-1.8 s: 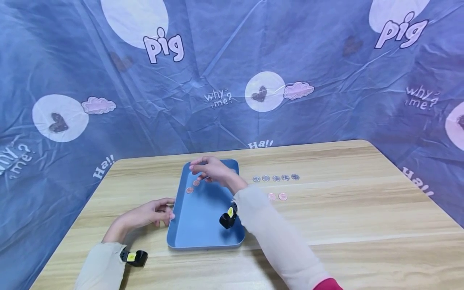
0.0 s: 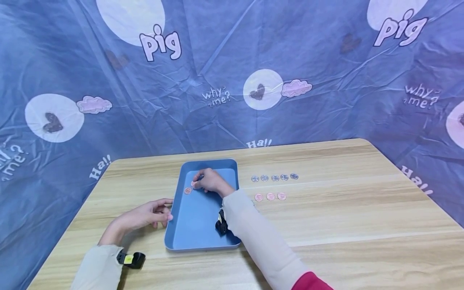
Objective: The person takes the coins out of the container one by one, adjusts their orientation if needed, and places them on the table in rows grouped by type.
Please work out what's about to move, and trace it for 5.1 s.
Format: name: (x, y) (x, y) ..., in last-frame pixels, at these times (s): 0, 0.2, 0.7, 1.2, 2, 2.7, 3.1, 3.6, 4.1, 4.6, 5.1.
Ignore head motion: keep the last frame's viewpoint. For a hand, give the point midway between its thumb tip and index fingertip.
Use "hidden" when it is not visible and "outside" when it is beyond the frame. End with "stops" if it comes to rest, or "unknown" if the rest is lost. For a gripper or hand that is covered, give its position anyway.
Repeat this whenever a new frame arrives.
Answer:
copper coin: (194, 184) (194, 184) (195, 183) (196, 184) (196, 183) (183, 176) (185, 167) (202, 174) (228, 166) (267, 151) (292, 165)
right hand: (195, 185) (195, 184) (195, 185) (198, 187) (197, 185) (183, 176) (186, 166) (204, 175) (231, 166) (271, 153) (297, 166)

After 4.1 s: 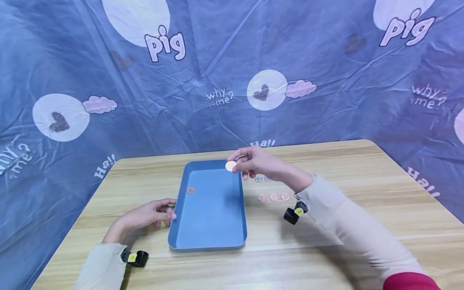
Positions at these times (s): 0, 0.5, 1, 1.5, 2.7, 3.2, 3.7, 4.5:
copper coin: (231, 166) (271, 151) (296, 165) (301, 186) (295, 195) stops
right hand: (234, 166) (275, 153) (301, 167) (307, 189) (300, 197) (304, 188) (295, 165) (222, 159)

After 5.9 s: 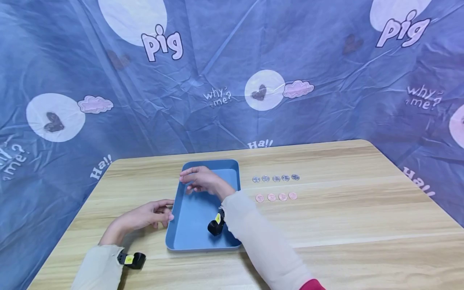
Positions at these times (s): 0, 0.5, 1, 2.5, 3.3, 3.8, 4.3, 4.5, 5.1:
copper coin: (189, 191) (189, 191) hidden (190, 193) (189, 194) (188, 193) (179, 186) (178, 183) (195, 172)
right hand: (181, 178) (181, 186) (184, 191) (190, 196) (191, 198) (188, 196) (180, 186) (179, 183) (198, 172)

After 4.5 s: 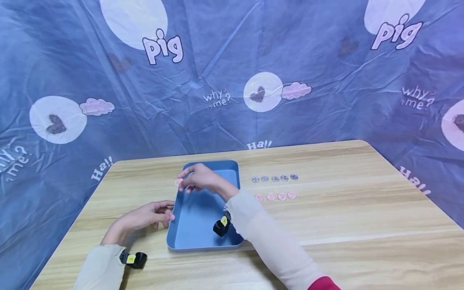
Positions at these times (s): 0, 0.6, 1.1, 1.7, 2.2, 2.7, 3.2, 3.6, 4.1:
copper coin: (179, 183) (195, 172) (212, 170) (253, 164) (285, 164) (304, 171) (305, 185) (303, 191) (302, 192)
right hand: (180, 183) (198, 172) (215, 170) (258, 163) (290, 164) (310, 171) (309, 187) (309, 192) (307, 194)

